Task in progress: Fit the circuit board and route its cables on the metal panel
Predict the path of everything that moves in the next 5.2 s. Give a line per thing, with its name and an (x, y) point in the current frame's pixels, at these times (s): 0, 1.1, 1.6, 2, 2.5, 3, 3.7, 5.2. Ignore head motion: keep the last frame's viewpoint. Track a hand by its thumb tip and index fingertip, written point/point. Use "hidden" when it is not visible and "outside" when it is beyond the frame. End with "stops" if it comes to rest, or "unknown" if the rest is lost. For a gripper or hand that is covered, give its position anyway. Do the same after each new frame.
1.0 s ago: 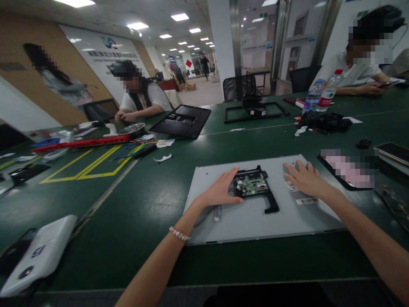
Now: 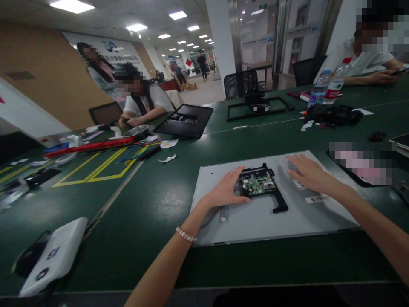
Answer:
long white tape strip: (167, 159) (167, 159) (167, 159) (167, 159) (167, 159) (178, 159) (183, 162) (184, 165)
left hand: (249, 203)/(245, 166) (249, 205)/(244, 167) (248, 205)/(244, 166) (249, 207)/(246, 169) (186, 160)/(185, 154) (177, 161)/(176, 159) (178, 161)/(180, 155) (184, 162)/(184, 159)
right hand: (288, 171)/(285, 158) (269, 192)/(261, 162) (270, 192)/(261, 163) (272, 197)/(260, 166) (273, 198)/(260, 171) stops

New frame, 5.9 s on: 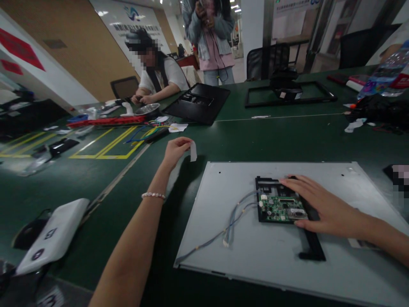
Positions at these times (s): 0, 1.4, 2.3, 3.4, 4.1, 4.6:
long white tape strip: (193, 151) hidden (183, 154) stops
short white tape piece: hidden (228, 155) (269, 175) (269, 174) hidden hidden
left hand: (190, 145)/(192, 143) (228, 152)/(228, 153) (265, 174)/(269, 176) (264, 178)/(272, 174) (265, 180)/(270, 180) (266, 178)/(268, 179)

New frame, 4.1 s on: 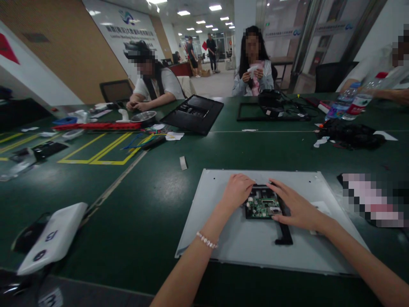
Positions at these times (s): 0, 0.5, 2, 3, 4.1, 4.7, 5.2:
long white tape strip: (183, 163) (183, 163) (185, 168) (242, 195) (239, 199) (234, 203) (236, 212)
left hand: (252, 186)/(256, 186) (253, 184)/(255, 186) (188, 164)/(190, 162) (240, 205)/(241, 176) (232, 197)/(242, 187) (227, 190)/(228, 191) (234, 204)/(236, 205)
right hand: (276, 217)/(268, 186) (273, 217)/(266, 186) (276, 213)/(269, 186) (279, 206)/(273, 182) (243, 206)/(240, 208) (241, 214)/(238, 215) (241, 219)/(237, 218)

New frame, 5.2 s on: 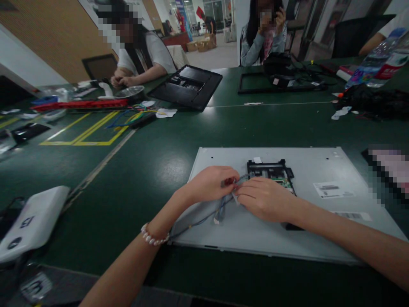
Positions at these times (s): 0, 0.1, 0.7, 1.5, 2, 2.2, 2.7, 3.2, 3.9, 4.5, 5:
green circuit board in black bracket: (272, 179) (272, 179) (271, 180) (270, 185) stops
left hand: (233, 185)/(236, 187) (232, 187)/(234, 187) (234, 187)/(232, 186) (238, 191)/(233, 186) (238, 192)/(233, 186) (238, 191)/(233, 185) (238, 192)/(233, 185) (238, 191)/(234, 185) (238, 192)/(232, 186) (208, 150)/(207, 147) (201, 156)/(202, 147)
right hand: (241, 202)/(236, 201) (241, 202)/(237, 202) (240, 207)/(241, 209) (231, 275)/(220, 225) (231, 268)/(222, 232) (232, 268)/(224, 237) (293, 193)/(286, 191) (283, 197)/(281, 191) (302, 180)/(294, 167) (328, 164)/(331, 146) (327, 166)/(328, 147)

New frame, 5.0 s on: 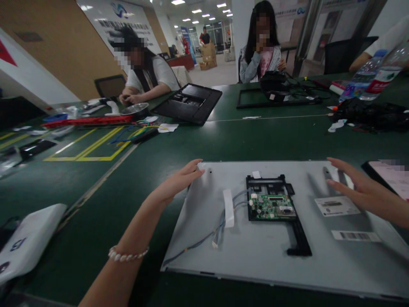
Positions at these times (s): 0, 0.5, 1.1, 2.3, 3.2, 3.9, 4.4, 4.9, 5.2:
grey metal panel: (275, 220) (263, 215) (250, 213) (213, 204) (205, 200) (197, 196) (190, 193) stops
left hand: (203, 171)/(204, 161) (205, 167)/(197, 161) (247, 204)/(246, 178) (294, 267)/(276, 225) (297, 277)/(294, 227) (283, 231)/(274, 204) (266, 211)/(261, 198) (265, 218)/(263, 202) (260, 218)/(261, 199)
right hand: (332, 181)/(330, 160) (333, 182)/(326, 161) (326, 255)/(298, 205) (301, 230)/(282, 212) (295, 242)/(277, 211) (296, 235)/(276, 210) (296, 244)/(272, 220) (279, 237)/(252, 205) (279, 231)/(254, 203)

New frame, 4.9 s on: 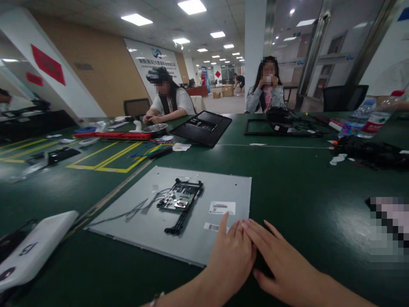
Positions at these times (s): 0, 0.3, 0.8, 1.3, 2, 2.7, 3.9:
grey metal panel: (187, 211) (188, 210) (180, 204) (184, 209) stops
green circuit board in black bracket: (180, 197) (180, 197) (180, 197) (180, 197) (173, 184) stops
left hand: (253, 247)/(254, 229) (249, 246)/(252, 226) (232, 226)/(239, 216) (218, 202)/(216, 194) (184, 185)/(185, 182) (187, 171)/(185, 174) (163, 166)/(163, 167)
right hand: (266, 271)/(241, 231) (267, 265)/(243, 229) (264, 264)/(246, 231) (234, 281)/(220, 250) (236, 288)/(222, 254) stops

